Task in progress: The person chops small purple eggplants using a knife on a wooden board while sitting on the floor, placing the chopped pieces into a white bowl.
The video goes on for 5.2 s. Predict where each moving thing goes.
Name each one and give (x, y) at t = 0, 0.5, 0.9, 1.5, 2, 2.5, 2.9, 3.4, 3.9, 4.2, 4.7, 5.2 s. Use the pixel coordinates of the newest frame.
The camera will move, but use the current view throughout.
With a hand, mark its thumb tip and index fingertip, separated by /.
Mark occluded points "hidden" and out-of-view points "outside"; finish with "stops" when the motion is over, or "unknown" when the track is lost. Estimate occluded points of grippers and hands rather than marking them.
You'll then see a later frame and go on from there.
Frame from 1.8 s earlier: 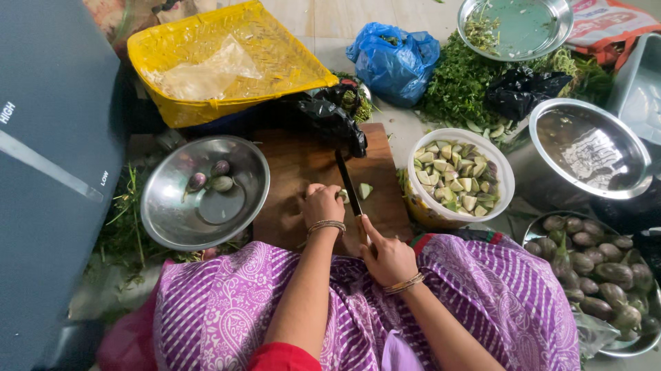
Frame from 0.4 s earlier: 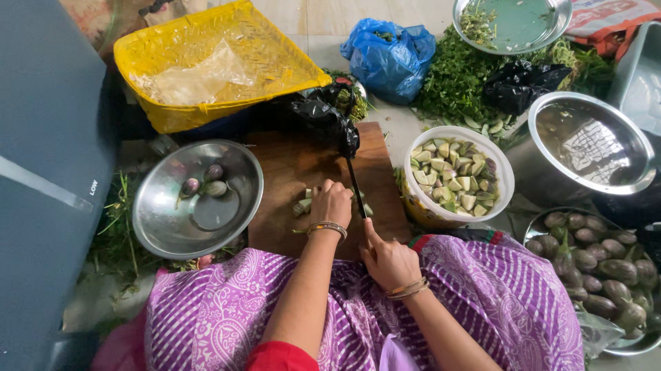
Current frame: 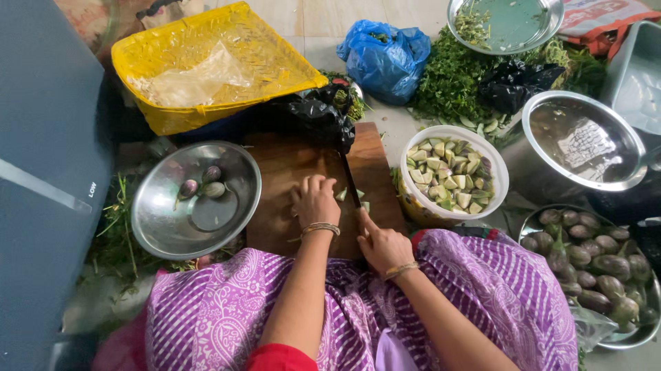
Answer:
black-bladed knife with wooden handle: (354, 194) (394, 209) (395, 207) (391, 203) (396, 206) (395, 204) (386, 174) (399, 204) (394, 203) (394, 201) (400, 205) (486, 194)
handful of chopped eggplant pieces: (333, 196) (326, 196) (359, 194) (359, 186) (358, 191) (360, 195) (417, 122) hidden hidden hidden hidden hidden
left hand: (331, 196)/(335, 190) (321, 201)/(311, 191) (378, 189)/(345, 170) (362, 192)/(357, 180) (369, 192)/(368, 178) (366, 191)/(363, 185) (433, 111)/(428, 113) (369, 161)/(369, 162) (340, 182)/(343, 171) (342, 175)/(341, 170) (413, 123)/(397, 130) (336, 214)/(320, 190)
right hand: (361, 239)/(363, 206) (407, 264)/(407, 223) (401, 254)/(404, 218) (394, 245)/(397, 213) (396, 240)/(399, 209) (396, 240)/(398, 211) (394, 242)/(393, 231) (398, 238)/(401, 208) (394, 239)/(397, 210) (392, 237)/(396, 208) (410, 250)/(412, 220) (508, 241)/(503, 207)

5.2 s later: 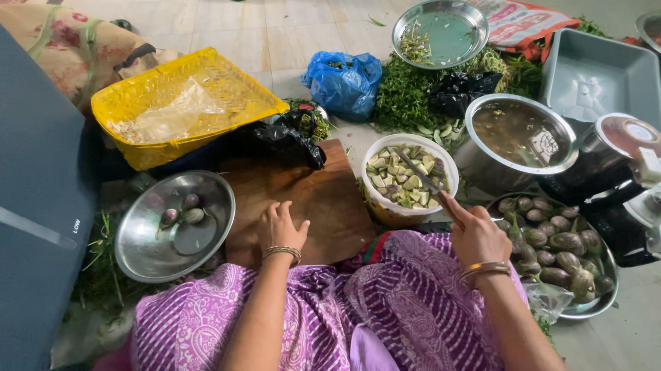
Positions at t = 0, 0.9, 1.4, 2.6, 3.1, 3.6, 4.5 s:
black-bladed knife with wooden handle: (432, 187) (455, 165) (451, 186) (495, 170) (525, 240) (570, 143) (298, 214)
small purple eggplant: hidden (291, 222) (289, 223) (280, 206) (295, 212) (295, 217) (283, 219)
left hand: (306, 222)/(289, 203) (301, 223)/(290, 213) (301, 231)/(290, 218) (294, 208)/(279, 198) (305, 221)/(295, 205) (305, 223)/(297, 208) (300, 221)/(293, 213)
right hand: (456, 226)/(447, 197) (484, 189)/(472, 167) (483, 201)/(456, 185) (548, 200)/(537, 176) (603, 273)/(572, 245) (611, 246)/(602, 213) (310, 257)/(311, 224)

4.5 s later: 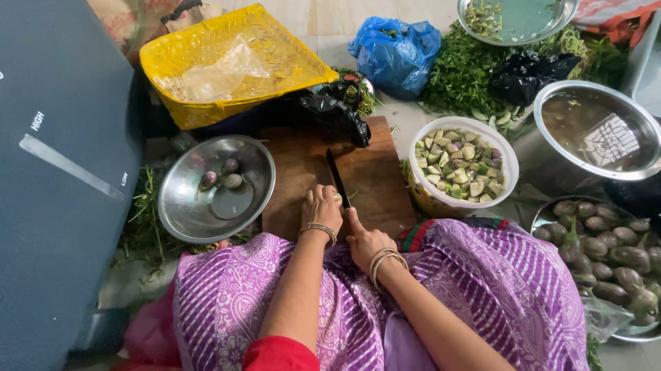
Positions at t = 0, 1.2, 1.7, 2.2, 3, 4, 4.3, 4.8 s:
left hand: (340, 202)/(334, 192) (335, 196)/(329, 188) (330, 197)/(327, 188) (332, 191)/(325, 181) (330, 201)/(326, 184) (333, 205)/(327, 190) (333, 207)/(329, 195) (336, 204)/(331, 189)
right hand: (350, 239)/(353, 206) (367, 246)/(361, 215) (366, 250)/(354, 215) (356, 244)/(345, 209) (363, 239)/(368, 204) (357, 253)/(356, 217) (356, 252)/(350, 216) (354, 241)/(348, 205)

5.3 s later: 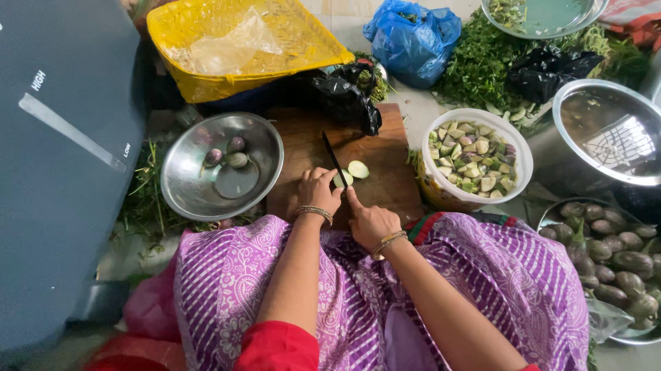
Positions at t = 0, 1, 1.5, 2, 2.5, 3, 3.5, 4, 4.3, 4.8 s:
black-bladed knife with wooden handle: (342, 177) (351, 185) (334, 189) (338, 185) (365, 179) (362, 179) (362, 179) (362, 179) (362, 182) (347, 187)
left hand: (341, 189)/(335, 171) (329, 187)/(328, 180) (328, 185)/(328, 182) (326, 189)/(322, 173) (336, 180)/(337, 177) (333, 181)/(339, 171) (336, 174)/(334, 174) (323, 156)/(320, 160) (339, 178)/(344, 162) (335, 180)/(333, 172)
right hand: (353, 223)/(351, 185) (358, 235)/(362, 198) (353, 240)/(350, 202) (356, 233)/(356, 196) (368, 228)/(376, 192) (367, 230)/(373, 194) (366, 231)/(372, 195) (365, 230)/(372, 195) (362, 231)/(370, 196) (357, 237)/(360, 201)

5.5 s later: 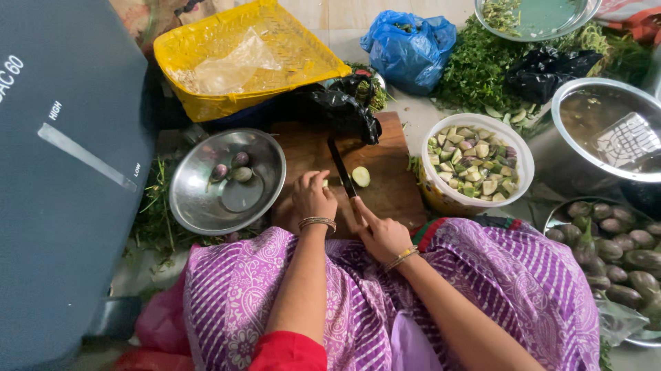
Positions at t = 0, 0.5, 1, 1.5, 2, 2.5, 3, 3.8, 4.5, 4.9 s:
black-bladed knife with wooden handle: (348, 185) (391, 187) (382, 186) (383, 188) (373, 183) (394, 189) (373, 193) (366, 198) (353, 204) (348, 202)
small purple eggplant: (324, 183) (345, 181) (333, 185) (310, 176) hidden hidden hidden hidden hidden hidden
eggplant half: (360, 176) (360, 176) (360, 176) (360, 176) (360, 176) (360, 176) (320, 161) (341, 182) stops
left hand: (328, 187)/(327, 172) (350, 188)/(344, 175) (344, 188)/(333, 186) (320, 158)/(319, 168) (495, 104)/(477, 112) (352, 176)/(348, 155) (337, 166)/(321, 151) (345, 193)/(335, 171) (337, 188)/(331, 172) (334, 187)/(328, 175)
right hand: (359, 227)/(358, 194) (396, 238)/(403, 199) (389, 239)/(394, 201) (388, 239)/(393, 201) (382, 248)/(387, 238) (387, 230)/(402, 198) (380, 242)/(387, 206) (376, 251)/(386, 215) (365, 254)/(367, 217) (362, 253)/(362, 218)

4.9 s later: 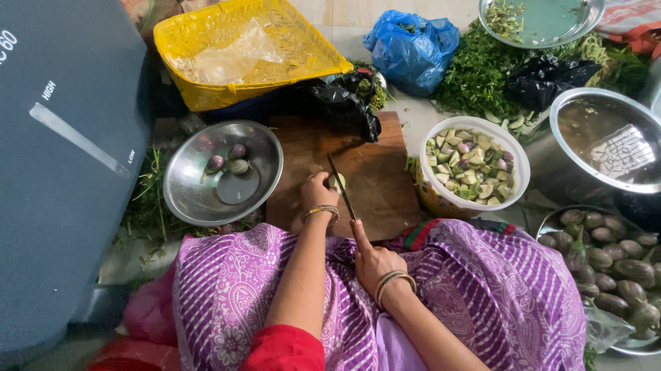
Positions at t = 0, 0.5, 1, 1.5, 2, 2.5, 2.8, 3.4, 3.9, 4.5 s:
black-bladed knife with wooden handle: (346, 202) (340, 190) (339, 193) (344, 193) (344, 187) (355, 192) (352, 194) (343, 175) (375, 181) (384, 181)
eggplant half: (337, 181) (339, 184) (334, 183) (340, 184) (337, 179) (342, 185) (344, 185) (343, 181) (351, 176) (340, 188)
left hand: (332, 186)/(327, 174) (337, 190)/(333, 178) (333, 190)/(327, 175) (333, 193)/(331, 185) (332, 192)/(328, 173) (347, 194)/(338, 177) (345, 195)/(338, 179) (339, 192)/(340, 172) (365, 194)/(350, 161) (345, 177)/(335, 183)
right hand: (358, 253)/(359, 218) (355, 237)/(351, 202) (351, 244)/(352, 209) (355, 244)/(357, 210) (356, 235)/(358, 200) (361, 242)/(367, 207) (360, 244)/(364, 210) (350, 222)/(352, 190) (379, 222)/(387, 191) (385, 227)/(394, 195)

